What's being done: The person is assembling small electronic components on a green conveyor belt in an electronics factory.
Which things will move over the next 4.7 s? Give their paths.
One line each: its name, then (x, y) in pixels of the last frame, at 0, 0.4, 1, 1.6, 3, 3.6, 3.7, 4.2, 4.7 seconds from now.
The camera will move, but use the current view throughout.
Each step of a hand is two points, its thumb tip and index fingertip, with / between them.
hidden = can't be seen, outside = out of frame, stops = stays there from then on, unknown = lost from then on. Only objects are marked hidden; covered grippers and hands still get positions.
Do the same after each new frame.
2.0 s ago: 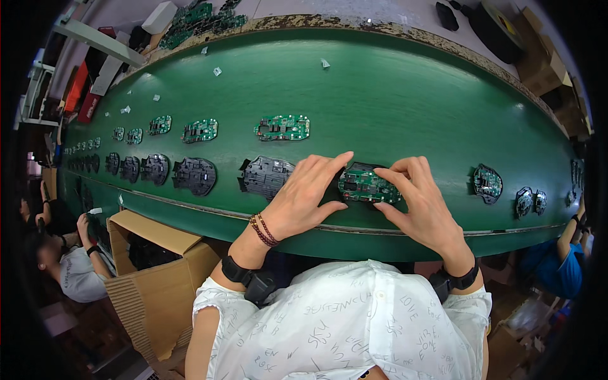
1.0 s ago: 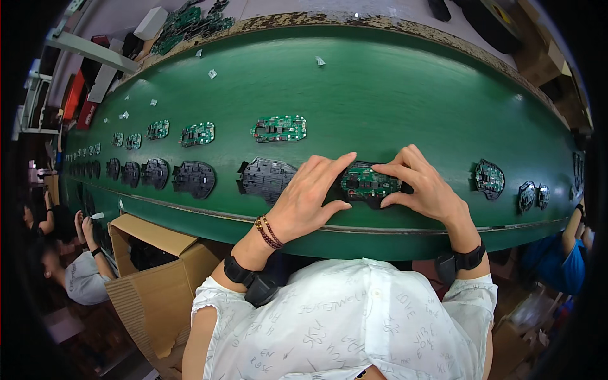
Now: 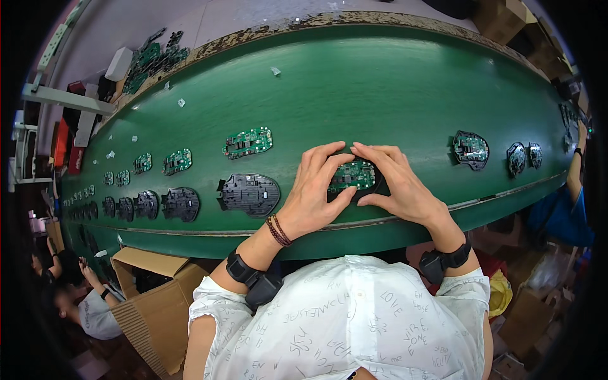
green circuit board: (351, 176) (351, 176) (351, 175) (351, 173) hidden hidden hidden hidden (395, 150)
black mouse base: (355, 179) (355, 179) (356, 178) (355, 177) (324, 195) (309, 205) (308, 203) (306, 203) (398, 156)
left hand: (350, 189)/(350, 156) (351, 187)/(351, 157) (350, 183)/(350, 157) (350, 183)/(349, 158) (306, 206)/(309, 203) (296, 214)/(298, 221) (294, 214)/(295, 222) (293, 212)/(290, 214) (280, 72)/(280, 62)
right hand: (361, 202)/(355, 143) (361, 202)/(356, 144) (359, 198)/(353, 142) (357, 198)/(353, 141) (360, 207)/(346, 197) unknown

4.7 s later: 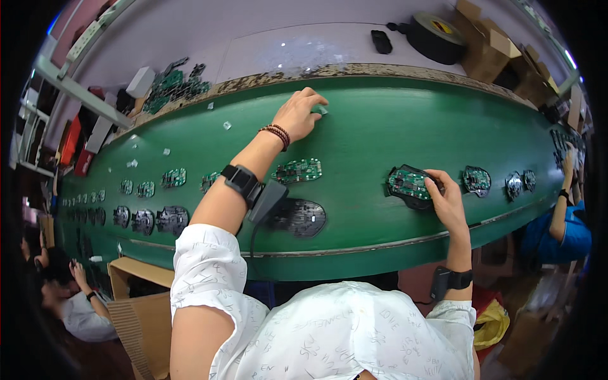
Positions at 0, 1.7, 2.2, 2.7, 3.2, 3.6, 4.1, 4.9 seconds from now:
green circuit board: (297, 171) (331, 170) (331, 170) (333, 170) (297, 215) (302, 214) (302, 213) (310, 214)
black mouse base: (297, 217) (304, 217) (303, 216) (304, 217) (301, 214) (301, 213) (304, 216) (315, 216)
small clear plastic lens: (322, 110) (304, 217) (302, 210) (305, 216) hidden hidden hidden hidden
left hand: (315, 112)/(316, 103) (303, 221)/(302, 213) (298, 210)/(298, 204) (295, 207)/(293, 196) (283, 236)/(282, 188) (287, 237)/(283, 189) (291, 235)/(287, 191) (312, 225)/(313, 201)
right hand: (423, 179)/(422, 169) (345, 187)/(341, 157) (345, 187)/(343, 155) (342, 185)/(343, 152) (316, 231)/(303, 199) (317, 228)/(306, 199) (317, 230)/(304, 195) (321, 238)/(313, 181)

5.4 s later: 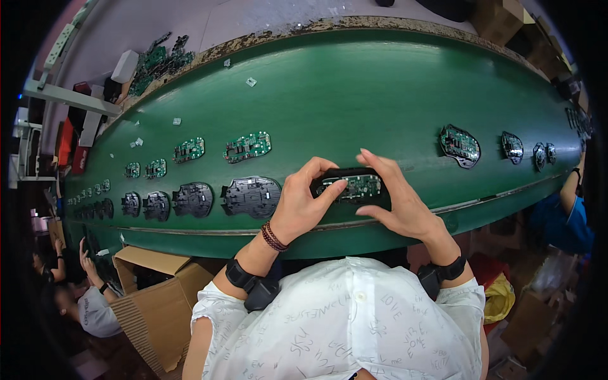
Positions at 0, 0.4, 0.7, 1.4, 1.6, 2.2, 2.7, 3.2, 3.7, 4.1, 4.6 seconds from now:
green circuit board: (351, 188) (349, 182) (344, 179) hidden hidden hidden (375, 163) (385, 163) stops
black mouse base: (354, 187) (352, 185) (347, 182) (337, 193) (333, 194) (328, 190) (379, 168) (386, 167) stops
green circuit board: (248, 146) (248, 146) (248, 146) (248, 146) (248, 146) (248, 146) (248, 146) (251, 146) (290, 147) (291, 147) (287, 156)
black mouse base: (252, 197) (252, 197) (252, 197) (252, 197) (252, 197) (252, 197) (252, 197) (252, 197) (264, 196) (267, 196) (253, 197)
small clear plastic lens: (251, 82) (251, 82) (251, 82) (251, 82) (251, 82) (251, 82) (254, 116) (258, 155) (264, 197) (267, 197) (261, 197)
left hand: (342, 183)/(334, 169) (340, 175)/(334, 167) (332, 169)/(329, 164) (317, 207)/(326, 211) (315, 208)/(323, 212) (315, 206)/(315, 196) (259, 79)/(252, 74) (262, 87)/(260, 85) (265, 200)/(262, 195) (269, 199)/(267, 192) (253, 214)/(233, 165)
right hand: (360, 207)/(358, 153) (365, 158)/(353, 155) (363, 161)/(352, 157) (365, 212)/(350, 199) (362, 214)/(344, 201) (351, 203)/(337, 189) (395, 155)/(397, 139) (267, 151)/(255, 122) (314, 158)/(299, 121) (315, 158)/(302, 121) (309, 170)/(302, 138)

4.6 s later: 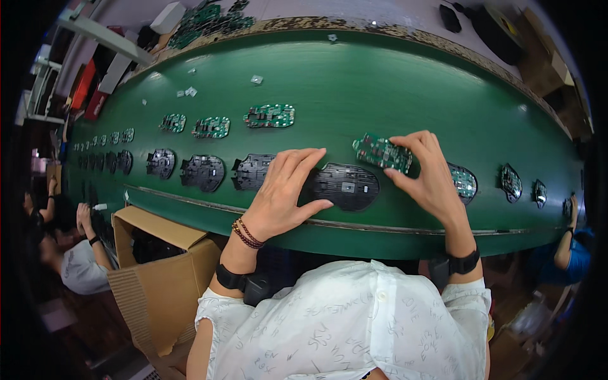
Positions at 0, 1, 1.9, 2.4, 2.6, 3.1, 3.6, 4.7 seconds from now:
green circuit board: (383, 153) (351, 182) (359, 184) (360, 183) (360, 184) (361, 184) (362, 183) (358, 193)
black mouse base: (344, 186) (351, 185) (363, 187) stops
left hand: (322, 202)/(322, 146) (330, 207)/(334, 154) (355, 197)/(360, 168) stops
right hand: (392, 171)/(394, 139) (368, 202)/(359, 166) (367, 213)/(366, 156) (367, 193)/(365, 152) (368, 188)/(365, 152) (370, 188)/(366, 154) (367, 187)/(365, 153) (364, 181)/(366, 171)

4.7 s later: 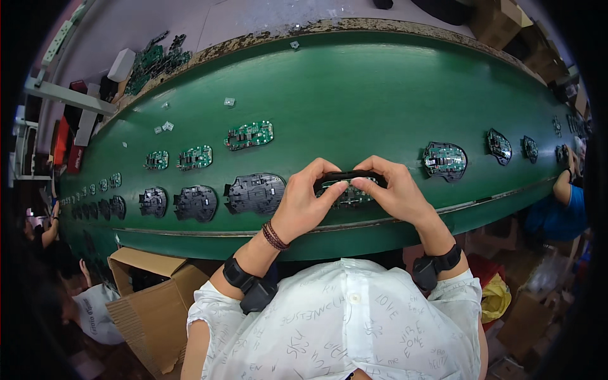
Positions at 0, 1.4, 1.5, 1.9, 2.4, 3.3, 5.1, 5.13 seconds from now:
green circuit board: (350, 193) (346, 170) stops
green circuit board: (249, 135) (249, 135) (249, 135) (249, 135) (286, 129) (309, 127) (271, 188) (272, 188)
black mouse base: (255, 194) (255, 194) (255, 194) (255, 194) (268, 192) (270, 191) (276, 188) (276, 188)
small clear plastic lens: (295, 45) hidden hidden hidden hidden (265, 191) hidden hidden
left hand: (343, 182)/(335, 174) (297, 60)/(292, 57) (298, 57)/(292, 54) (281, 90)/(277, 87) (273, 191)/(270, 186) (276, 195)/(271, 180) (282, 200)/(278, 172) (282, 200)/(278, 172)
right hand: (353, 180)/(352, 170) (384, 136)/(380, 125) (385, 136)/(381, 125) (317, 149)/(312, 125) (307, 135)/(296, 113) (332, 137)/(329, 110) (294, 201)/(282, 165) (292, 199)/(282, 164)

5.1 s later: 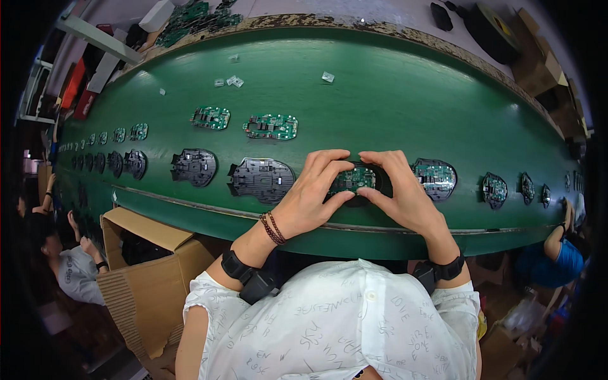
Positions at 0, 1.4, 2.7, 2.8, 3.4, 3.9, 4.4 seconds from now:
black mouse base: (358, 182) (353, 184) (350, 177) (348, 179) (360, 195) stops
green circuit board: (270, 126) (270, 126) (270, 126) (270, 126) (270, 126) (282, 146) (345, 141)
black mouse base: (260, 179) (260, 179) (260, 179) (260, 179) (260, 179) (260, 179) (289, 192)
small clear plastic lens: (328, 77) (328, 77) (328, 77) (328, 77) (300, 85) hidden hidden
left hand: (347, 195)/(353, 164) (339, 180)/(335, 162) (308, 89)/(309, 71) (310, 80)/(312, 60) (300, 73)/(294, 72) (314, 88)/(311, 85) (275, 187)/(274, 181)
right hand: (360, 196)/(361, 158) (356, 208)/(361, 156) (366, 156)/(364, 148) (365, 155)/(364, 146) (364, 152)/(368, 133) (311, 138)/(304, 112) (367, 151)/(360, 121)

